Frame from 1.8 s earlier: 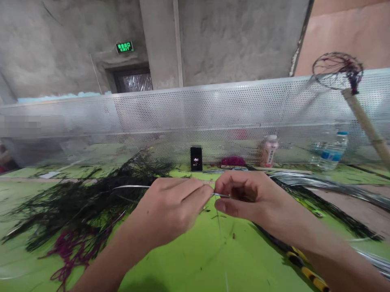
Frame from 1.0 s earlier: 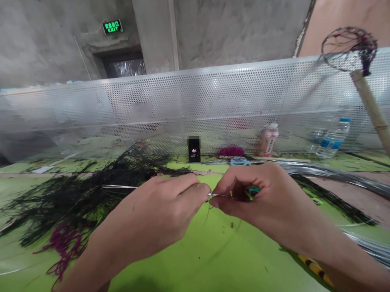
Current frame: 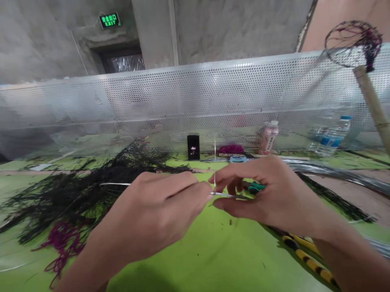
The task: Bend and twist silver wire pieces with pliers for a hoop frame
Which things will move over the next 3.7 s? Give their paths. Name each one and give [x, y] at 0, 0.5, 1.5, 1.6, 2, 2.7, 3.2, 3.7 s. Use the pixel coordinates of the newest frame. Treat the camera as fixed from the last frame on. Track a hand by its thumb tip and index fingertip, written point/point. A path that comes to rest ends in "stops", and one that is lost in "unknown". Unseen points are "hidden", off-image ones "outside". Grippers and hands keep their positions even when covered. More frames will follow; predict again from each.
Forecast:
silver wire hoop with loose ends: [214, 193] [212, 189] [203, 176] [207, 178] [213, 186] [216, 198] [208, 197] [205, 195]
left hand: [203, 191]/[202, 197] [200, 187]/[201, 194] [195, 176]/[198, 183] [195, 178]/[197, 185] [203, 187]/[200, 193] [205, 202]/[202, 211] [191, 192]/[196, 207] [192, 200]/[193, 202]
right hand: [214, 196]/[215, 196] [218, 203]/[211, 185] [215, 181]/[203, 187] [213, 181]/[204, 183] [212, 205]/[216, 197] [215, 217]/[221, 207] [211, 196]/[222, 205] [217, 203]/[230, 226]

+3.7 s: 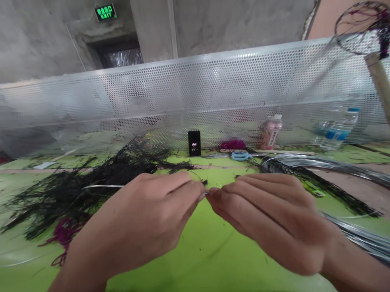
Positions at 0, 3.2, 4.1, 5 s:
silver wire hoop with loose ends: [206, 192] [222, 90] [214, 216] [216, 226]
left hand: [192, 198]/[193, 200] [128, 80]/[118, 79] [209, 220]/[212, 220] [211, 222]/[214, 236]
right hand: [219, 201]/[232, 224] [312, 99]/[293, 121] [231, 222]/[221, 214] [226, 226]/[220, 230]

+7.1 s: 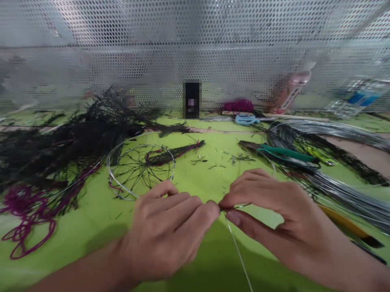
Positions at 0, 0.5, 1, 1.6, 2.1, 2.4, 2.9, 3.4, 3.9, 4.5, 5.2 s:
silver wire hoop with loose ends: [221, 209] [218, 206] [219, 205] [222, 197] [232, 161] [232, 149] [220, 146] [226, 139] [222, 153] [220, 165] [210, 146]
left hand: [209, 208]/[214, 213] [208, 205]/[211, 210] [207, 204]/[211, 206] [212, 196]/[214, 206] [231, 159]/[221, 183] [232, 147]/[207, 189] [219, 147]/[204, 179] [216, 137]/[202, 168] [208, 154]/[205, 166] [218, 167]/[202, 189] [201, 149]/[198, 168]
right hand: [229, 210]/[224, 215] [232, 214]/[222, 218] [224, 214]/[220, 205] [224, 204]/[227, 211] unknown

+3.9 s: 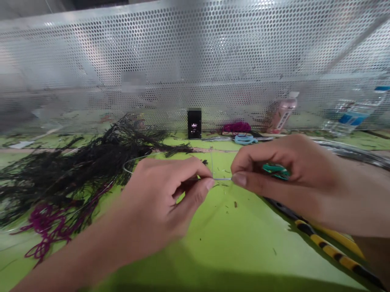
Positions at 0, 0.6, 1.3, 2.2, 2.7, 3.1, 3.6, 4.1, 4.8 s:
silver wire hoop with loose ends: [219, 179] [218, 188] [209, 175] [216, 182] [212, 178] [216, 181] [224, 175] [226, 173] [228, 185]
left hand: [209, 180]/[207, 188] [216, 190]/[205, 207] [204, 176]/[202, 190] [203, 181]/[210, 186] [202, 180]/[199, 191] [205, 182]/[203, 191] [203, 178]/[205, 182] [216, 174]/[200, 198] [222, 179]/[209, 209]
right hand: [227, 179]/[245, 195] [220, 192]/[207, 186] [221, 183]/[209, 189] [216, 191]/[221, 200] [222, 179]/[231, 200] unknown

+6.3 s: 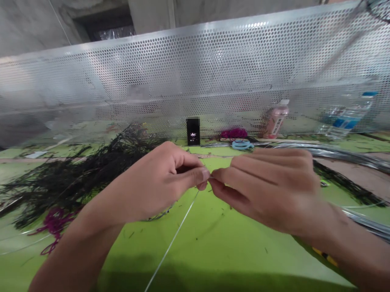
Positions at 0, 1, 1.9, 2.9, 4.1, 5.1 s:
silver wire hoop with loose ends: [209, 177] [210, 175] [217, 172] [214, 173] [210, 171] [211, 169]
left hand: [210, 183]/[194, 196] [207, 175]/[196, 197] [212, 171]/[209, 178] [208, 171]/[203, 179] [201, 172]/[196, 176] [195, 169]/[195, 174]
right hand: [218, 176]/[229, 189] [213, 181]/[203, 178] [220, 180]/[224, 189] [217, 172]/[228, 185] [209, 192]/[207, 168] [211, 184]/[223, 192]

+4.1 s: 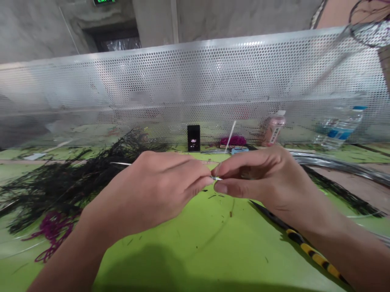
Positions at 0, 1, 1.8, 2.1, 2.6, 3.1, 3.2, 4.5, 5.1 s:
left hand: [207, 178]/[201, 181] [201, 175]/[200, 179] [209, 178]/[207, 181] [209, 179]/[206, 182] [214, 178]/[215, 174] [207, 166]/[211, 172] [212, 169]/[210, 174] [206, 175]/[210, 175] [215, 172]/[215, 175]
right hand: [214, 198]/[214, 174] [218, 189]/[229, 197] [216, 200]/[229, 200] [220, 185]/[231, 198] [223, 176]/[232, 191] [227, 173]/[224, 183] [227, 173]/[225, 186] [224, 173]/[222, 182] [224, 175]/[216, 180]

